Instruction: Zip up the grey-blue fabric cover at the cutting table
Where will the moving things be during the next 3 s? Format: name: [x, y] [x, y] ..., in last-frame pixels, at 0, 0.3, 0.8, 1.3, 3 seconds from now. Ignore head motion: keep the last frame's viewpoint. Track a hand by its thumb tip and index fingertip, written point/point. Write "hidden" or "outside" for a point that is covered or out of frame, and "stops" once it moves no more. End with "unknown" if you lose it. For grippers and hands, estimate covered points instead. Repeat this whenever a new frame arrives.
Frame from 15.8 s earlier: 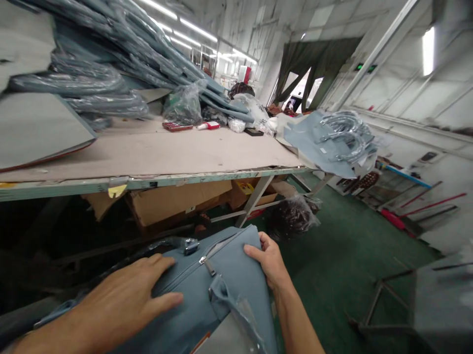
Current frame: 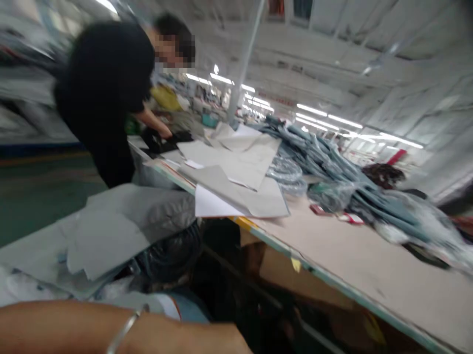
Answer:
metal zipper slider: hidden hidden outside outside [297, 265]

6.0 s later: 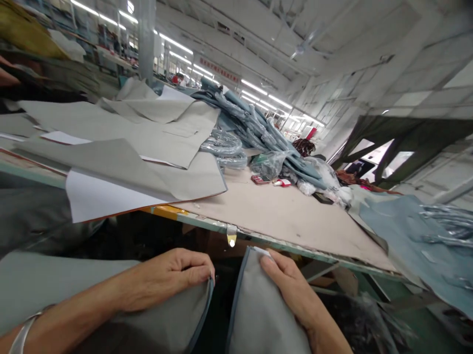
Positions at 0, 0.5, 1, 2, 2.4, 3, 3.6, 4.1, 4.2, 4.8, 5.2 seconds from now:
grey-blue zippered fabric cover: [174, 320] [170, 316] [188, 289] [199, 278] [199, 279] [203, 281] [209, 278] stops
left hand: [217, 267]/[209, 287] [227, 256]/[201, 259] [224, 244]/[213, 249] [227, 245]/[220, 253] [225, 245]/[217, 251] [229, 244]/[220, 251] [234, 241]/[220, 248] [234, 239]/[220, 246] [235, 238]/[221, 246] [232, 246]/[221, 249] [235, 244]/[226, 248]
right hand: [262, 256]/[254, 269] [273, 269]/[270, 287] [247, 259]/[262, 275] [240, 259]/[256, 265] [240, 258]/[255, 264] [239, 256]/[251, 263] [239, 254]/[249, 261] [238, 250]/[253, 258] stops

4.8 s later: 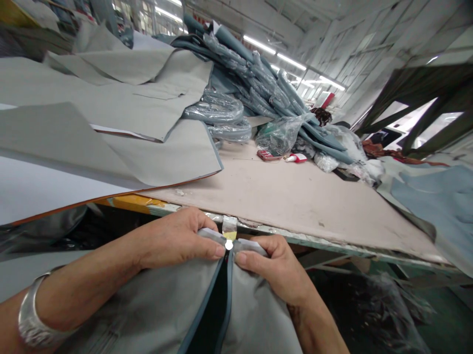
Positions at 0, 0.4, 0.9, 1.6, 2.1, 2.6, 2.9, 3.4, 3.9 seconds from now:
grey-blue zippered fabric cover: [188, 307] [191, 306] [193, 304] [196, 298] [199, 294] [196, 296] [196, 296] [215, 249] [213, 253]
metal zipper slider: [228, 245] [228, 245] [228, 245] [228, 245] [228, 245] [228, 245] [228, 245] [228, 245] [218, 275]
left hand: [225, 254]/[212, 256] [230, 253]/[218, 254] [230, 252]/[219, 254] [225, 249]/[211, 255] [225, 244]/[224, 255] [229, 231]/[216, 243] [233, 228]/[216, 240] [265, 159]/[252, 160] [255, 182]/[251, 180]
right hand: [236, 257]/[255, 271] [237, 254]/[255, 268] [237, 252]/[254, 267] [239, 256]/[240, 266] [234, 249]/[243, 263] [236, 234]/[234, 242] [243, 233]/[244, 244] [265, 161]/[264, 169] [268, 189]/[264, 191]

